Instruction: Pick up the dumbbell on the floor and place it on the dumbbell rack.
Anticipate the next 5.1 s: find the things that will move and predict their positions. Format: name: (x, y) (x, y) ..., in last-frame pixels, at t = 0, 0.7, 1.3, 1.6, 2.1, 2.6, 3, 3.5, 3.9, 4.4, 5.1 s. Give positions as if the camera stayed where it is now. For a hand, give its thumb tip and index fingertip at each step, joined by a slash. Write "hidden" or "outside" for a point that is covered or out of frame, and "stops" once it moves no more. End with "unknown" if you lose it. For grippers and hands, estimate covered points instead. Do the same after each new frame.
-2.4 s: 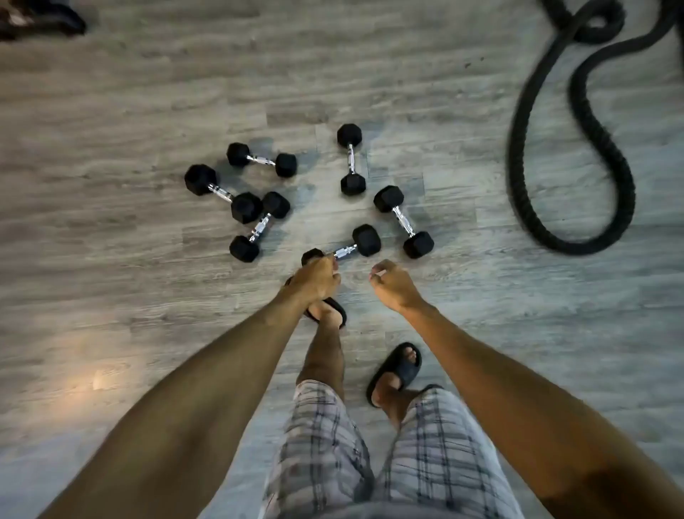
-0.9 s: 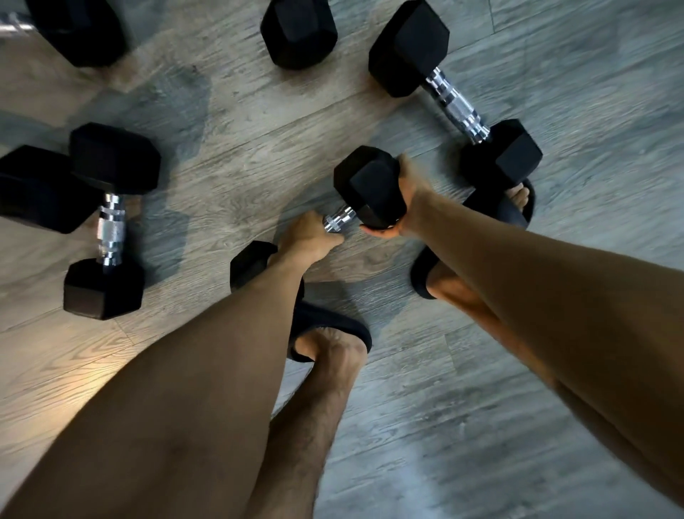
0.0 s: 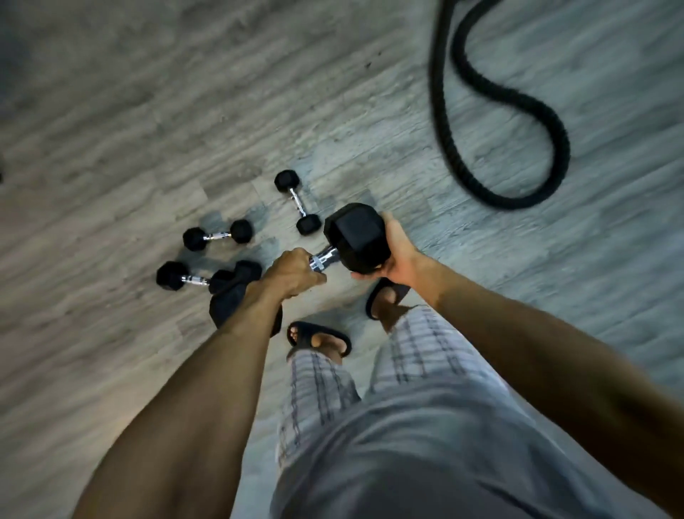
large black hex dumbbell: (305, 268) (367, 102) outside outside outside outside outside outside outside outside outside
left hand: (324, 281)/(313, 276) (391, 106)/(373, 105) outside outside outside outside outside outside outside outside outside
right hand: (379, 215)/(353, 231) (452, 12)/(420, 42) outside outside outside outside outside outside outside outside outside

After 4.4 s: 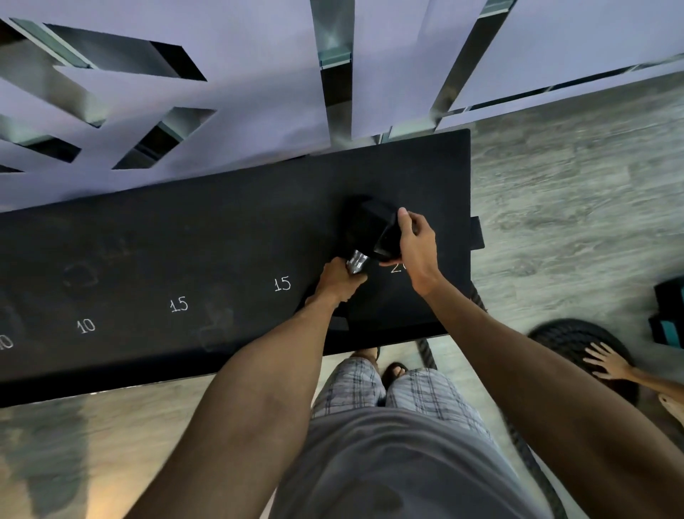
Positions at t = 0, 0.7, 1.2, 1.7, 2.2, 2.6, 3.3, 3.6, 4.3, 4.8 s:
large black hex dumbbell: (349, 273) (367, 285) (359, 293) stops
left hand: (360, 279)/(355, 282) (382, 285)/(367, 283) (392, 331)/(386, 317) outside outside outside outside outside outside outside
right hand: (400, 214)/(397, 219) (418, 229)/(415, 228) (438, 369)/(435, 366) outside outside outside outside outside outside outside

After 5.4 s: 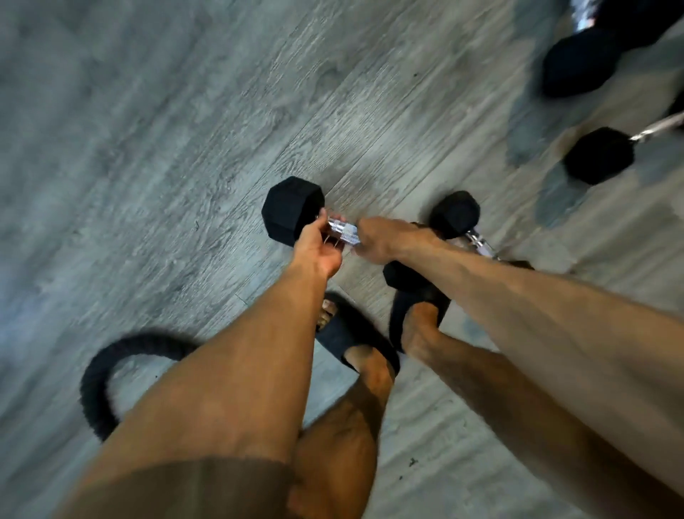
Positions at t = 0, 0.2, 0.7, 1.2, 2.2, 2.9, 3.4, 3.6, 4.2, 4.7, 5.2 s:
medium black hex dumbbell: (353, 234) (392, 265) hidden hidden outside outside outside outside outside outside outside
left hand: (332, 212)/(336, 213) (373, 227)/(377, 227) unknown
right hand: (352, 247)/(354, 242) (394, 288)/(400, 274) unknown

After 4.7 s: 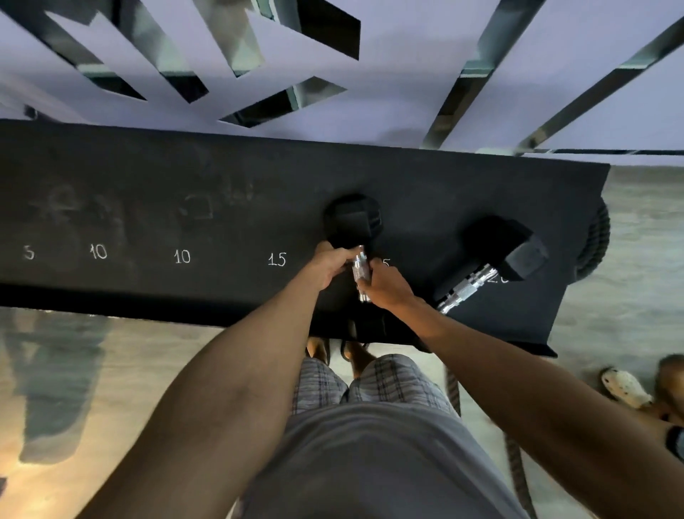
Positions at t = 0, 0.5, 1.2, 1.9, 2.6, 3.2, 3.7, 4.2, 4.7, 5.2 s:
left hand: (365, 251)/(348, 251) (289, 343)/(291, 342) outside outside outside outside outside outside outside outside
right hand: (360, 276)/(370, 274) (330, 332)/(334, 332) outside/(269, 514) outside outside outside outside outside outside outside

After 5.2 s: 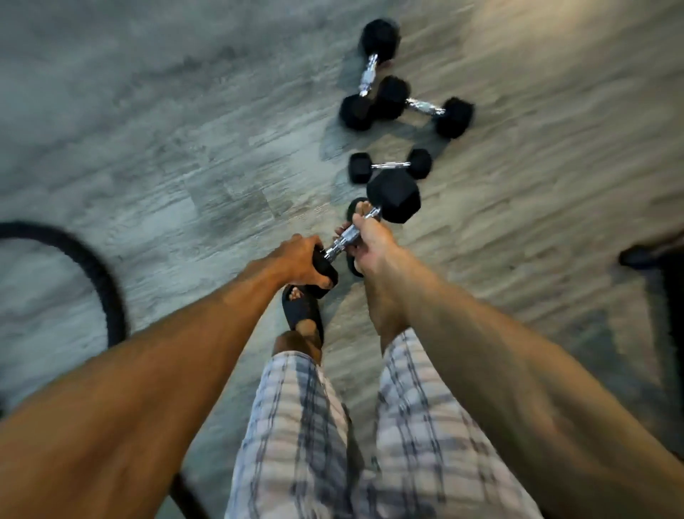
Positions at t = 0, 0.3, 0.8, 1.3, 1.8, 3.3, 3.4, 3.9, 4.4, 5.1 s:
small black hex dumbbell: (352, 233) (423, 329) outside outside outside outside outside outside outside outside
left hand: (331, 291)/(320, 257) (363, 389)/(368, 325) outside/(538, 500) outside outside outside outside outside outside outside
right hand: (354, 226)/(354, 225) (424, 319)/(430, 319) outside outside outside outside outside outside outside outside

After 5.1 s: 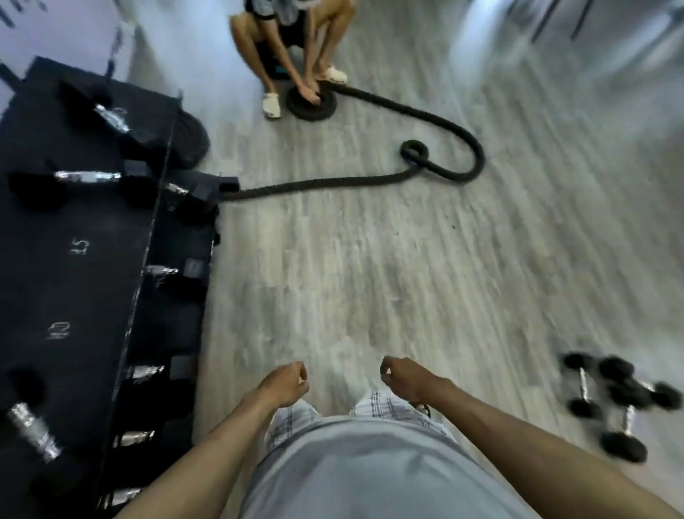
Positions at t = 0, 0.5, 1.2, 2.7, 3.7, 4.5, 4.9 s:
small black hex dumbbell: (582, 384) (582, 384) (582, 384) (586, 383) (683, 354) outside (634, 378)
left hand: (304, 383)/(302, 381) (469, 364)/(461, 361) (649, 370)/(636, 367) (586, 377)/(586, 379) (669, 341)/(679, 346) outside (605, 381)/(615, 377)
right hand: (384, 372)/(388, 372) (545, 415)/(538, 414) outside (587, 394)/(583, 393) (681, 367)/(675, 368) outside (644, 380)/(644, 376)

